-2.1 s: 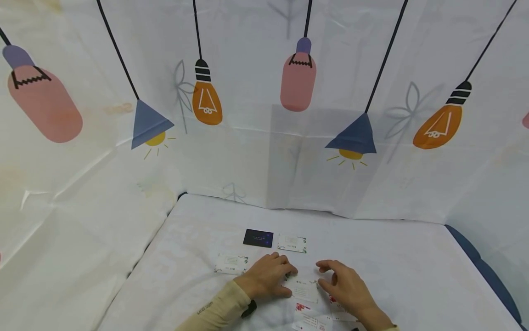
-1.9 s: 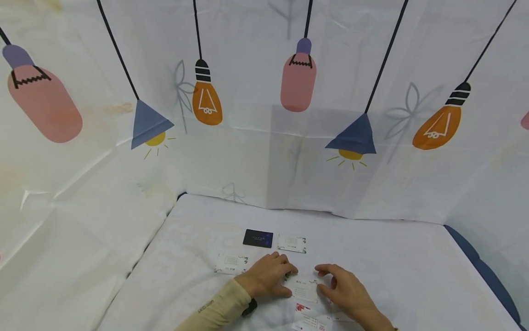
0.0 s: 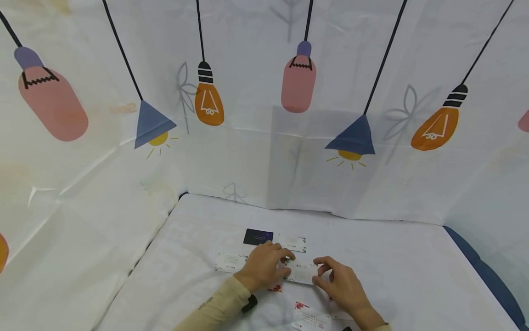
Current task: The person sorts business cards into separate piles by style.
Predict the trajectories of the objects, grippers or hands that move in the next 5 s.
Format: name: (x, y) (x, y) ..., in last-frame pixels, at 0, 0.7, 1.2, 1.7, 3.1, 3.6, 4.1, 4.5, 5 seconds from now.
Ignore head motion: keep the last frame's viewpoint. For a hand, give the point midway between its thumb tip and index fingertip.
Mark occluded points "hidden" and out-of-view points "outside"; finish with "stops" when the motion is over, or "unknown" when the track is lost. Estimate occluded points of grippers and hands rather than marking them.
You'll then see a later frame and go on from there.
white card with green floral print: (301, 272) (294, 248) (291, 241) stops
left hand: (293, 268) (286, 244) (284, 236) (286, 236) (285, 238) (285, 238) (285, 240) (284, 237) (275, 241)
right hand: (315, 275) (307, 250) (304, 242) stops

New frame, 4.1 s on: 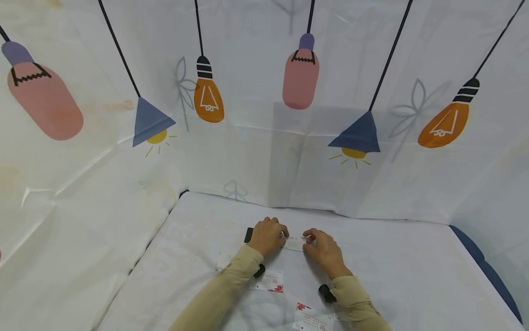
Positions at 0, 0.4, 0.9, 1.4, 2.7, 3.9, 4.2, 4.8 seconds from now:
left hand: (286, 240) (285, 237) (277, 240) (255, 251) (223, 262) (223, 263) (223, 263) (227, 260)
right hand: (307, 244) (307, 243) (305, 245) (304, 247) (301, 246) (248, 262) (244, 264) (249, 258)

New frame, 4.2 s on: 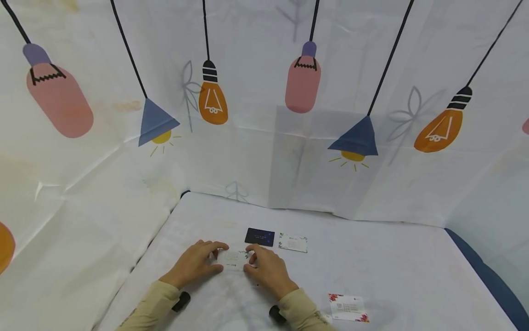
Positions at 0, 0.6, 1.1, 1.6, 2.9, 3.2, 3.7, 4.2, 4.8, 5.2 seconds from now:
white card with green floral print: (234, 260) (238, 257) (248, 251) (262, 245) (290, 237) (294, 238) (296, 240) stops
left hand: (224, 262) (228, 259) (239, 248) (252, 243) (280, 232) (287, 233) (290, 235) stops
right hand: (245, 262) (250, 257) (260, 252) (274, 247) (301, 237) (307, 239) (309, 242) stops

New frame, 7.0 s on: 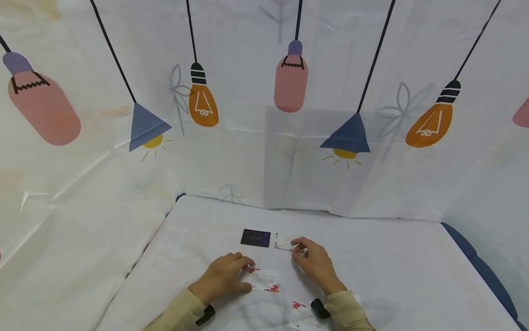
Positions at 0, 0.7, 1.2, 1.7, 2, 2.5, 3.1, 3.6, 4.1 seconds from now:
white card with red floral print: (263, 279) (263, 279) (263, 278) (262, 278) (267, 274) (284, 258) (304, 248) (316, 242) (323, 243)
left hand: (252, 281) (252, 282) (253, 282) (253, 281) (258, 274) (276, 259) (297, 245) (310, 239) (317, 241)
right hand: (294, 253) (285, 268) (276, 277) (276, 277) (279, 274) (296, 261) (318, 249) (331, 243) (338, 246)

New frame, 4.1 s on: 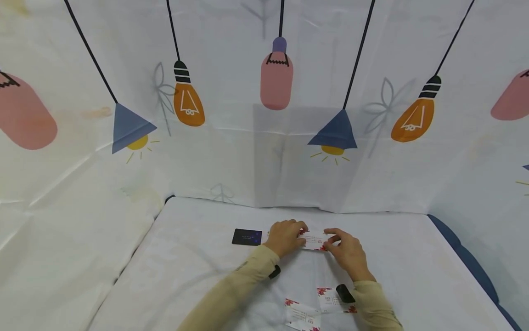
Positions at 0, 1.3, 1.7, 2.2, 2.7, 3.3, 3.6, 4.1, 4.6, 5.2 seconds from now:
left hand: (307, 237) (309, 243) (308, 242) (308, 242) (313, 258) (328, 299) (331, 304) (331, 303) (333, 303) (335, 303)
right hand: (328, 241) (329, 246) (328, 243) (324, 241) (325, 245) (330, 252) (332, 254) (344, 265) (345, 276) (348, 297)

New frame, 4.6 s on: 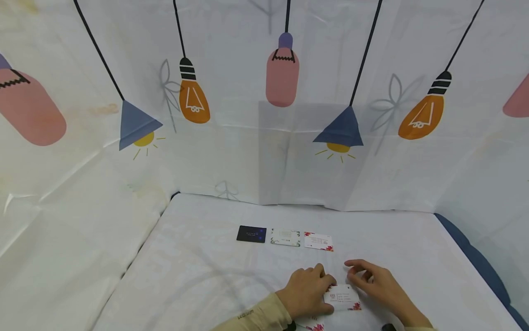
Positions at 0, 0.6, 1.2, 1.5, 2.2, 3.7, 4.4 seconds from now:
white card with red floral print: (341, 297) (343, 298) (343, 298) (343, 297) (341, 290) (323, 248) (320, 238)
left hand: (337, 301) (340, 301) (339, 302) (338, 299) (334, 289) (316, 247) (313, 235)
right hand: (349, 275) (353, 295) (357, 300) (358, 300) (357, 293) (338, 250) (334, 239)

